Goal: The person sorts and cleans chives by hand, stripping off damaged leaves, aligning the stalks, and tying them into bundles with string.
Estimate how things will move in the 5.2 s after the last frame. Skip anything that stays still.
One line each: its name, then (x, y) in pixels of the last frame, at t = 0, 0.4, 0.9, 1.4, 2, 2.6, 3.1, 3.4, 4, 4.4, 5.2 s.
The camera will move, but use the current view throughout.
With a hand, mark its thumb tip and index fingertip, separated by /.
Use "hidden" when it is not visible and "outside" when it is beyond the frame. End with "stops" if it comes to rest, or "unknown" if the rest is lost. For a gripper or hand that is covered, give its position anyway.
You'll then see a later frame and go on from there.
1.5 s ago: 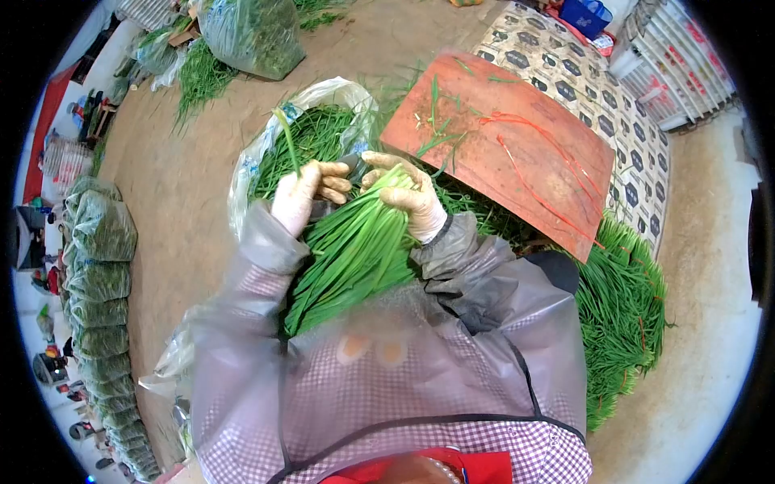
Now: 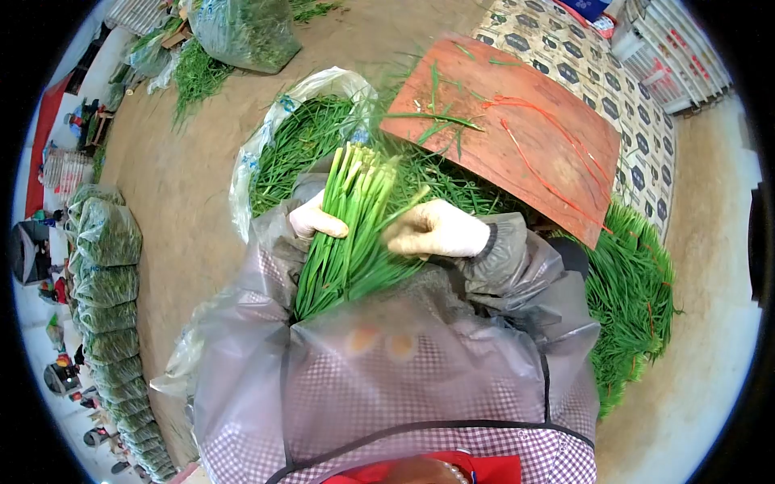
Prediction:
bunch of green chives: (343, 230) (343, 229) (345, 227) (344, 226) (340, 224) (333, 224) (330, 223) (330, 220) (326, 234) (303, 225) (266, 36)
left hand: (343, 231)/(378, 188) (345, 234)/(379, 200) (350, 234)/(378, 194) (342, 234)/(373, 188) (331, 235)/(364, 188) (319, 230)/(358, 188) (316, 235)/(356, 194) (321, 231)/(361, 193) (326, 245)/(364, 214) (355, 309)/(373, 268) (165, 175)/(269, 174)
right hand: (392, 246)/(391, 241) (373, 237)/(396, 239) (430, 178)/(427, 191) (399, 172)/(392, 180) (382, 158)/(377, 163) (430, 64)/(429, 51) (431, 139)/(427, 147) (404, 227)/(406, 240) (329, 205)/(321, 142) (307, 169)/(307, 152) (254, 21)/outside

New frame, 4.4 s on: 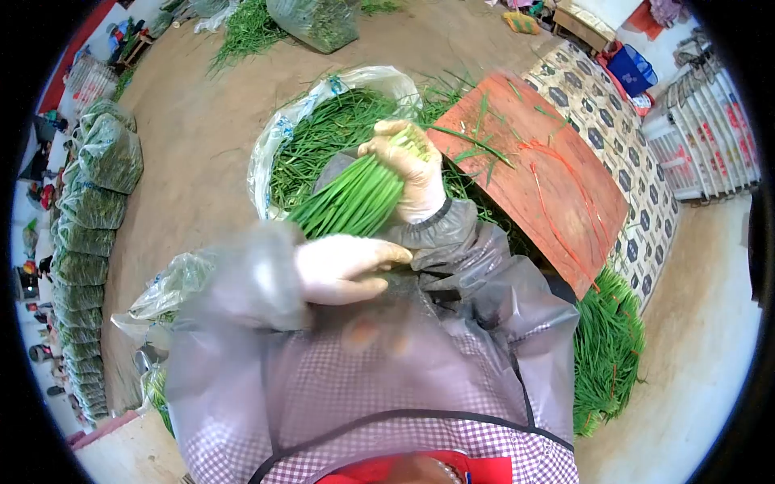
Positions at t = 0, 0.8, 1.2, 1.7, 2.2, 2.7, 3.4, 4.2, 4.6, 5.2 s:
bunch of green chives: (357, 196) (459, 24) (417, 107) (451, 82) (593, 52) (593, 82) (591, 128) (612, 196) (605, 188) (631, 222)
left hand: (381, 290)/(405, 257) (272, 86)/(381, 133) (384, 170)/(420, 176) (437, 191)/(450, 154) (523, 140)/(522, 80) (545, 149)/(559, 109) (534, 175)/(541, 109) (469, 210)/(482, 190) (550, 194)/(551, 185) (472, 186)/(464, 194)
right hand: (381, 146)/(383, 132) (442, 3)/outside (375, 272)/(344, 244) (437, 183)/(431, 141) (576, 76)/(551, 69) (548, 126)/(557, 101) (614, 111)/(601, 92) (650, 194)/(642, 186) (647, 190)/(637, 175) (665, 223)/(655, 208)

